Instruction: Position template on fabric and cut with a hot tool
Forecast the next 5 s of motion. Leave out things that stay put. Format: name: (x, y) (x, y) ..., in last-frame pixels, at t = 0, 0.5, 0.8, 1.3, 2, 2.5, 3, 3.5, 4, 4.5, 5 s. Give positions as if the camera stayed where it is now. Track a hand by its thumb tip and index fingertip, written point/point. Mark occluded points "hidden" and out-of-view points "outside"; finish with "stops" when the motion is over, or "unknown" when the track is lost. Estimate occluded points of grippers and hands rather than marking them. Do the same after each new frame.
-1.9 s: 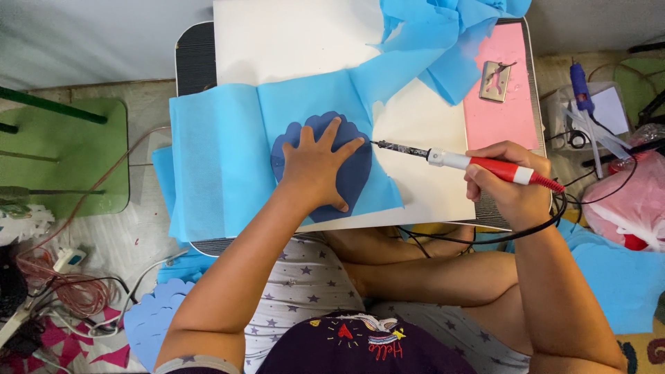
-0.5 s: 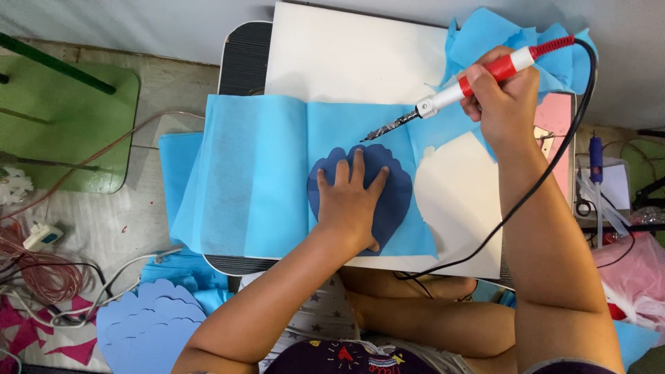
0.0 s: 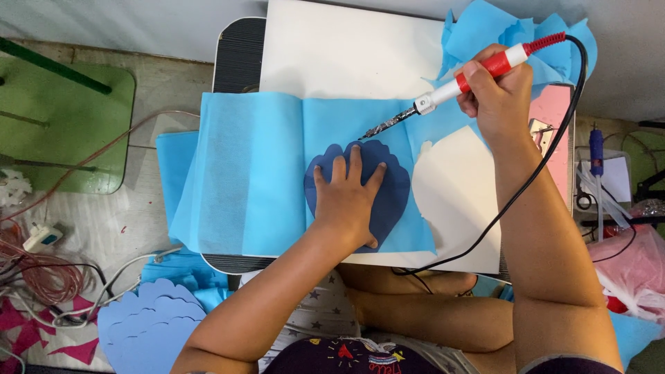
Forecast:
red and white soldering iron: (449, 91) (457, 105) (461, 114) (445, 76) (449, 76) (450, 78) (452, 78) (455, 82) (466, 86) (468, 89) (470, 150)
right hand: (470, 64)/(469, 76) (477, 82)/(479, 96) (481, 91)/(486, 105) (452, 55)/(458, 61) (461, 54)/(461, 62) (463, 57)/(463, 65) (465, 58)/(465, 65) (470, 62)/(469, 69) (482, 65)/(481, 71) (481, 70)/(484, 77) (476, 141)/(486, 145)

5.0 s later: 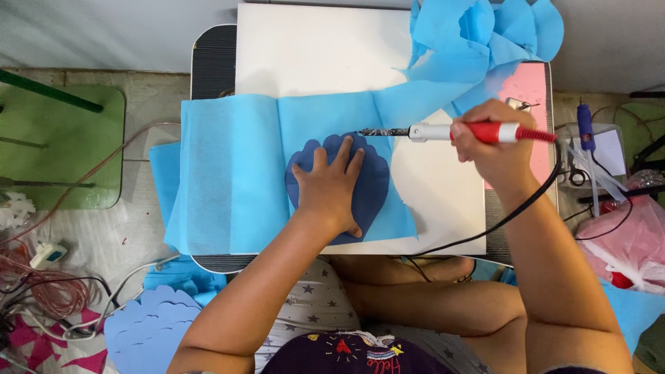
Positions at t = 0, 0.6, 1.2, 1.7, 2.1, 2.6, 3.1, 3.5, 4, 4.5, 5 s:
red and white soldering iron: (443, 132) (447, 153) (445, 146) (449, 133) (454, 130) outside (376, 38) (364, 49) (360, 48) (361, 43) (366, 44)
left hand: (357, 236)/(360, 152) (358, 236)/(360, 153) (358, 236)/(361, 153) (361, 239)/(362, 149) (360, 236)/(360, 150) (362, 233)/(353, 158) (368, 236)/(357, 159) stops
right hand: (448, 122)/(458, 126) (454, 148)/(459, 148) (450, 142)/(458, 138) (455, 131)/(463, 130) (466, 124)/(471, 123) outside outside/(381, 14) (359, 18)/(363, 27) (352, 22)/(358, 30) (355, 20)/(357, 26) (364, 19)/(364, 23)

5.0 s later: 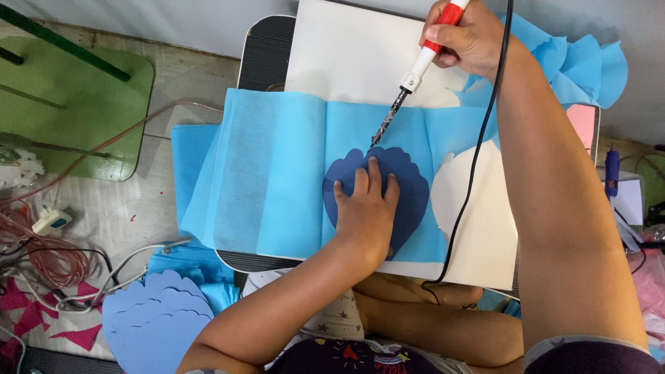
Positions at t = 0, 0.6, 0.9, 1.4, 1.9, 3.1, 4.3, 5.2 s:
red and white soldering iron: (423, 60) (425, 61) (434, 61) (439, 68) (459, 73) (482, 94) (394, 66) (395, 61)
right hand: (427, 35)/(424, 39) (427, 35)/(426, 41) (439, 35)/(439, 41) (445, 42)/(445, 49) (467, 48)/(469, 57) (499, 68)/(497, 77) (389, 40)/(395, 44) (392, 32)/(394, 41)

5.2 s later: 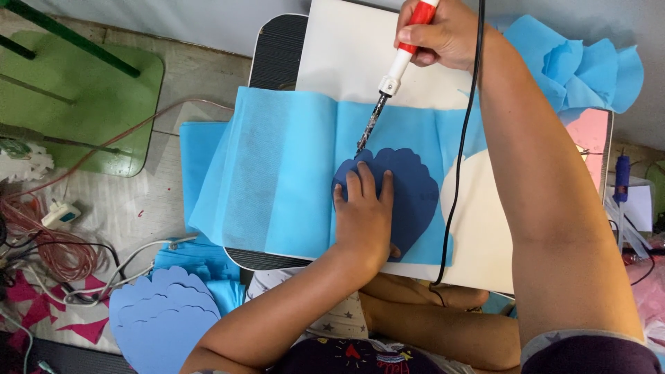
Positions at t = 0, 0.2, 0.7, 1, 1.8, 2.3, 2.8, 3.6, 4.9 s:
red and white soldering iron: (400, 63) (407, 60) (410, 63) (419, 61) (437, 73) (432, 75) (450, 89) (468, 137) (460, 192)
right hand: (398, 35)/(399, 43) (406, 34)/(407, 41) (411, 37)/(411, 42) (421, 34)/(420, 40) (445, 47)/(443, 57) (440, 48)/(441, 55) (461, 65)/(462, 73) (490, 118)/(493, 136) (480, 186)/(481, 201)

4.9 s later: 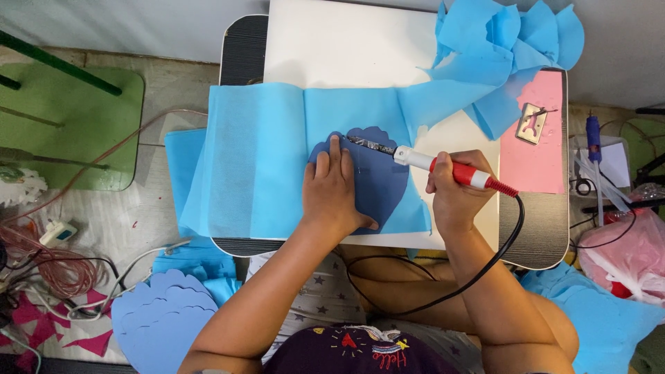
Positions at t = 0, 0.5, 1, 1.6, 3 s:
red and white soldering iron: (423, 161) (417, 171) (422, 169) (418, 50) (326, 59)
right hand: (440, 153)/(442, 167) (435, 161)/(438, 177) (442, 158)/(444, 170) (434, 18)/(444, 30) (316, 37)/(322, 40)

